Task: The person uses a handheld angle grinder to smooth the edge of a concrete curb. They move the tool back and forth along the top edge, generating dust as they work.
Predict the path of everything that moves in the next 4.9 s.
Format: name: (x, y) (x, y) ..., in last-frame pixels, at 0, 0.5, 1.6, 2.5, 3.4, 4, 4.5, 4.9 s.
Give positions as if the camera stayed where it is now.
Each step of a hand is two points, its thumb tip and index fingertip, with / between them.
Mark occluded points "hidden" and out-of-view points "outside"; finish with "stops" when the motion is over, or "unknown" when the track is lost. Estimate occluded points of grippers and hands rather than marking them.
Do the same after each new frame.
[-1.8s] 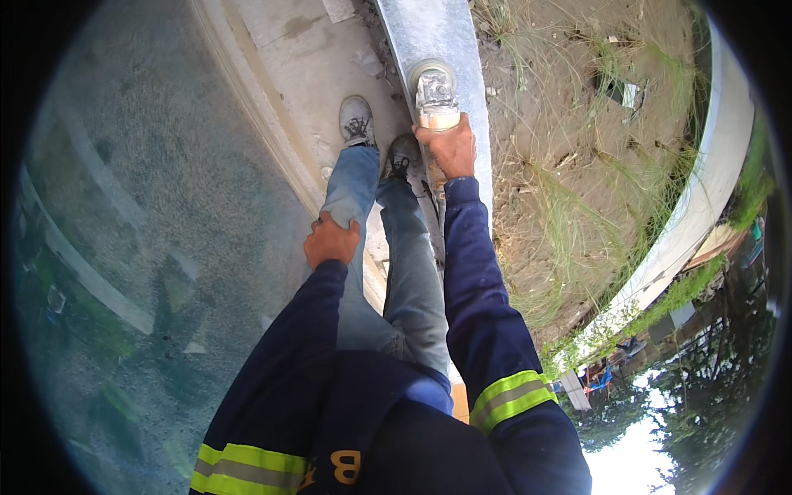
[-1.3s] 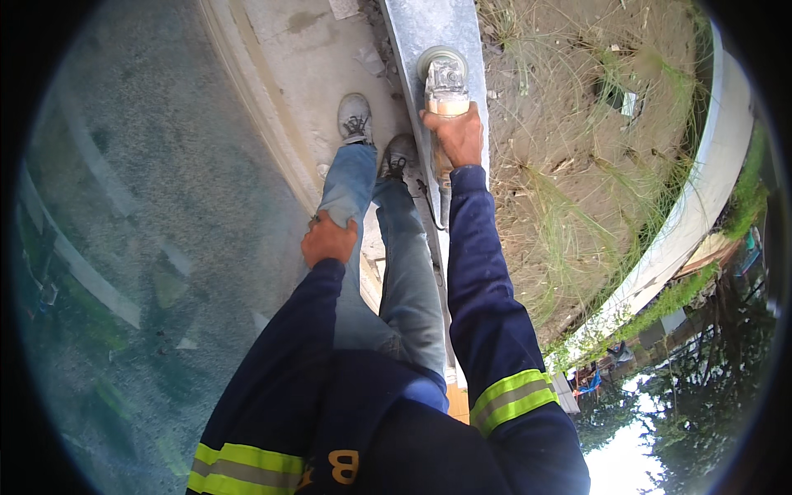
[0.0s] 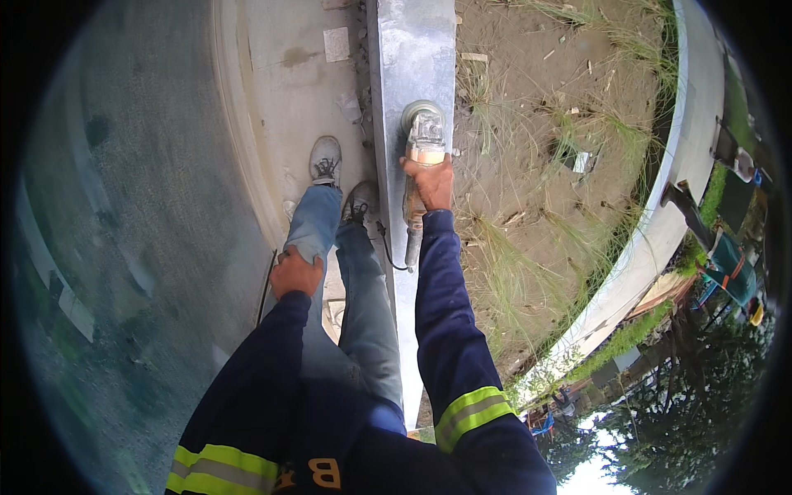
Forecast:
dusty orange angle grinder: (426, 156) (423, 146) (426, 152) (417, 172) (425, 144) (428, 141) (420, 134) (421, 185)
right hand: (404, 162)/(426, 155) (400, 155)/(424, 149) (406, 157)/(429, 151) (397, 180)/(421, 172) (402, 152)/(427, 147) (406, 149)/(430, 143) (399, 143)/(424, 137) (401, 189)/(424, 182)

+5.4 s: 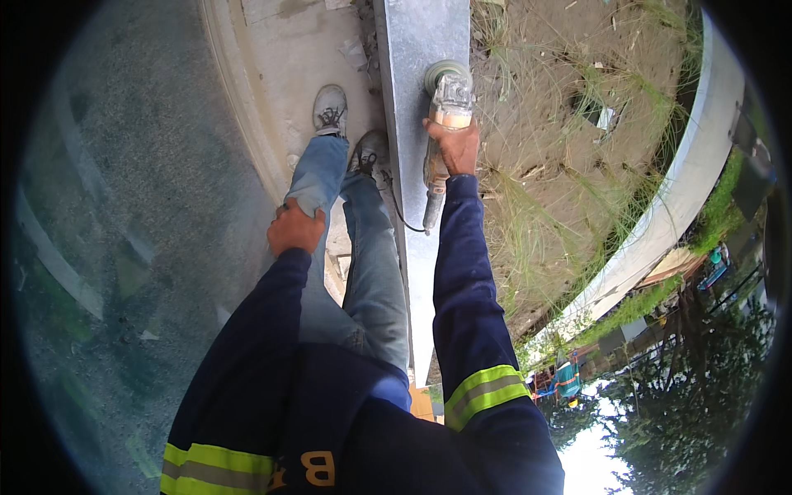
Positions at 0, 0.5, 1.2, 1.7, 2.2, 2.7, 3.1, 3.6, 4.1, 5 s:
dusty orange angle grinder: (450, 119) (450, 113) (442, 136) (446, 131) (448, 121) (449, 120) (435, 130) (430, 134) (429, 138) (440, 78)
right hand: (427, 121)/(449, 116) (426, 115)/(449, 110) (419, 140)/(442, 131) (422, 132)/(446, 125) (423, 125)/(446, 117) (425, 122)/(450, 118) (412, 136)/(439, 128) (409, 141)/(439, 134) (407, 145)/(436, 136) (416, 84)/(439, 79)

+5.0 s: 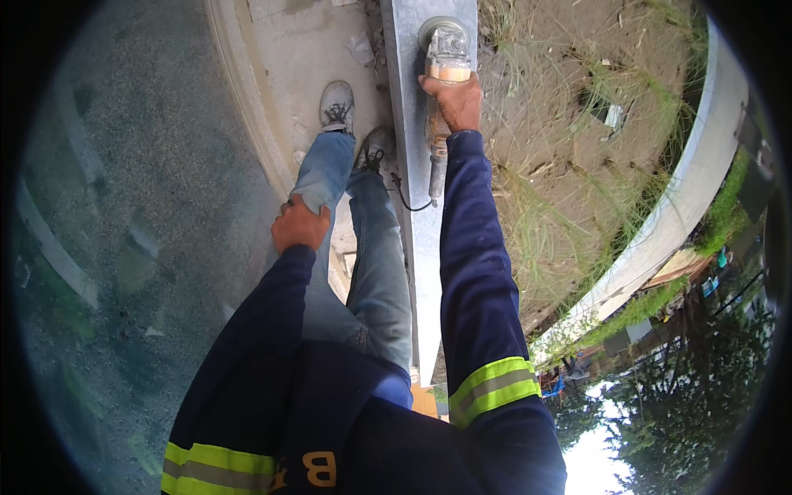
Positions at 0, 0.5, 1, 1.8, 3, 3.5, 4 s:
dusty orange angle grinder: (448, 73) (436, 79) (434, 84) (443, 59) (443, 65) (441, 50) (434, 58)
right hand: (424, 79)/(448, 75) (414, 88)/(444, 80) (410, 92)/(439, 84) (417, 63)/(446, 62) (417, 71)/(446, 67) (416, 56)/(445, 53) (410, 69)/(439, 62)

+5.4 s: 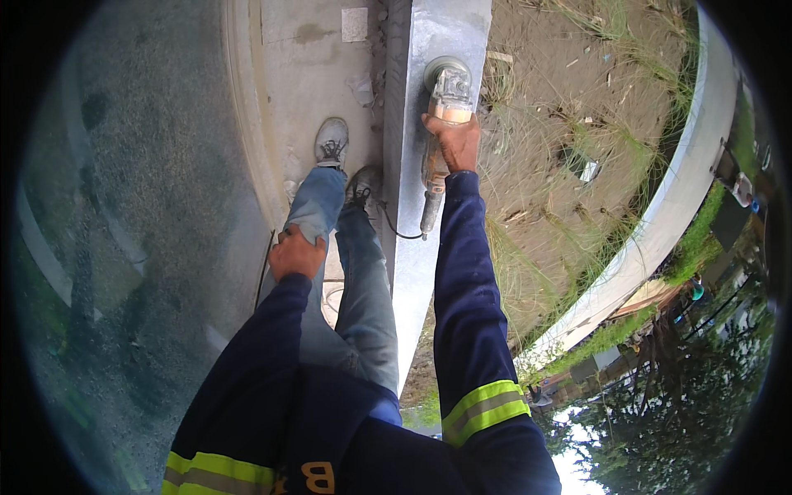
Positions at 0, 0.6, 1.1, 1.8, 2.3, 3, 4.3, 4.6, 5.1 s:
dusty orange angle grinder: (450, 113) (452, 120) (455, 116) (440, 128) (445, 129) (436, 119) (457, 109) (431, 131) (436, 138)
right hand: (426, 117)/(448, 112) (428, 123)/(449, 119) (431, 118)/(450, 114) (417, 133)/(443, 128) (422, 133)/(446, 126) (414, 126)/(440, 122) (433, 113)/(454, 111) (410, 139)/(438, 137) (414, 144)/(439, 138)

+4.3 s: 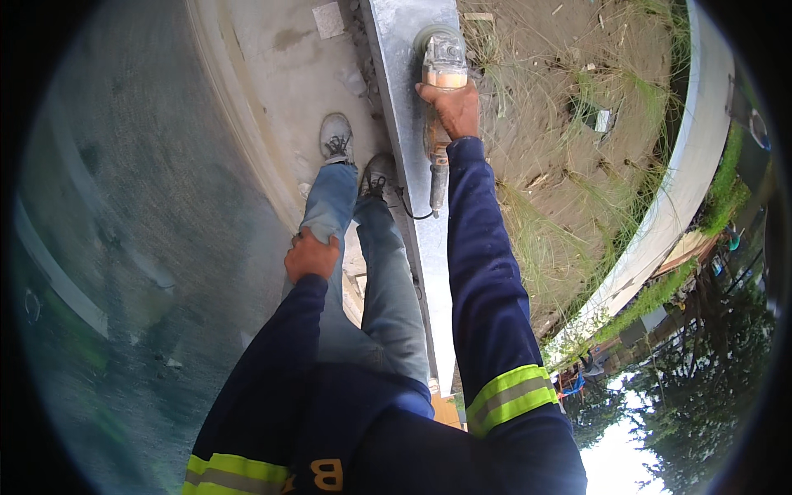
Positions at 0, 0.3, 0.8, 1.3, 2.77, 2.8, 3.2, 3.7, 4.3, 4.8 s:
dusty orange angle grinder: (445, 79) (425, 107) (432, 113) (447, 110) (441, 88) (443, 86) (426, 102) (424, 101) (435, 88) (436, 95)
right hand: (421, 89)/(444, 82) (403, 120)/(434, 112) (409, 123)/(436, 113) (421, 115)/(441, 105) (418, 101)/(441, 92) (420, 97)/(442, 89) (404, 115)/(435, 103) (402, 114)/(434, 102) (412, 99)/(441, 89) (413, 104)/(437, 97)

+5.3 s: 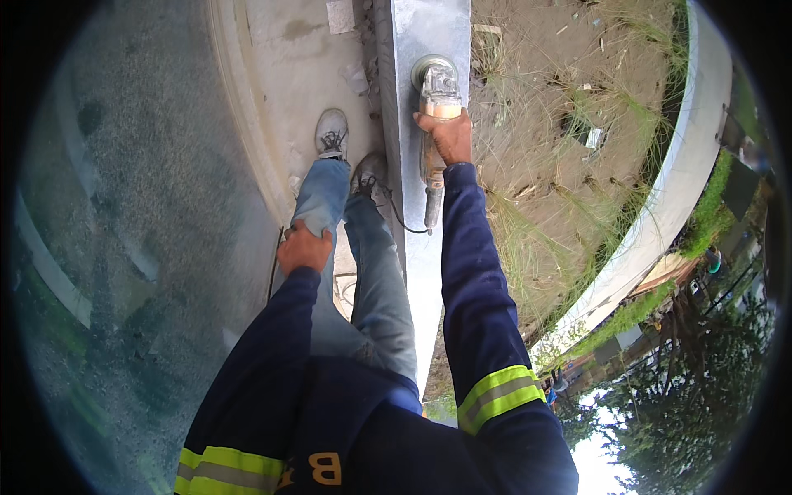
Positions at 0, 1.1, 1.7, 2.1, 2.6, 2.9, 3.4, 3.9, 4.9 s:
dusty orange angle grinder: (441, 109) (436, 119) (435, 132) (449, 151) (458, 128) (429, 142) (438, 146) (443, 120) (430, 115)
right hand: (418, 117)/(442, 110) (414, 124)/(436, 118) (412, 139)/(436, 131) (427, 152)/(445, 144) (437, 131)/(452, 126) (410, 150)/(437, 141) (419, 152)/(444, 144) (424, 126)/(447, 121) (409, 123)/(440, 118)

